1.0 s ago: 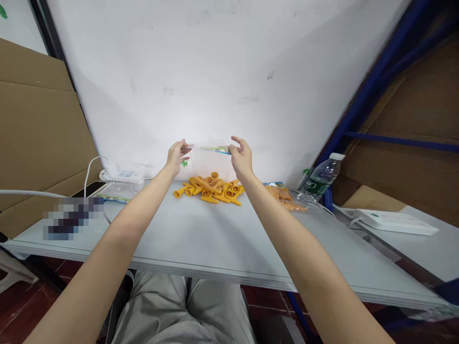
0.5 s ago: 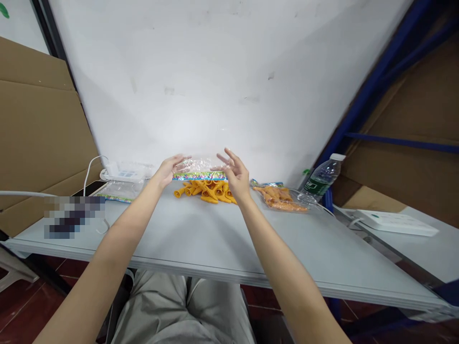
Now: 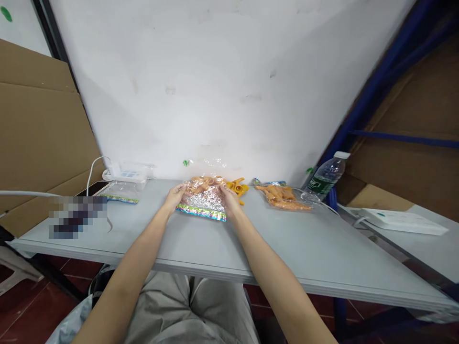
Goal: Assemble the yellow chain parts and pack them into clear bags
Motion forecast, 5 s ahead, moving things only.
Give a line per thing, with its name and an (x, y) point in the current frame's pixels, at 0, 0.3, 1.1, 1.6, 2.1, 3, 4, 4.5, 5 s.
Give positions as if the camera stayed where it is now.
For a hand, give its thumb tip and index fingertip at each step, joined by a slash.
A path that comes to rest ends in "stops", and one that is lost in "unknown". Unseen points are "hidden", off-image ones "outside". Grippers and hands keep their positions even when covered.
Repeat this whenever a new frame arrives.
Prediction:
empty clear bag with colorful strip: (203, 194) (204, 195) (197, 206) (203, 194) (205, 192) (132, 167) (129, 180) (129, 183) (122, 190)
left hand: (189, 182)/(189, 186) (184, 183)/(184, 194) (177, 183)/(177, 191) (187, 185)/(184, 192) (182, 188)/(181, 184) (126, 188)/(141, 179) (139, 192)/(139, 183) (140, 192)/(141, 182) (171, 189)/(173, 179)
right hand: (218, 183)/(218, 187) (220, 183)/(218, 185) (209, 193)/(208, 192) (218, 184)/(217, 186) (225, 181)/(221, 182) (220, 185)/(220, 185) unknown

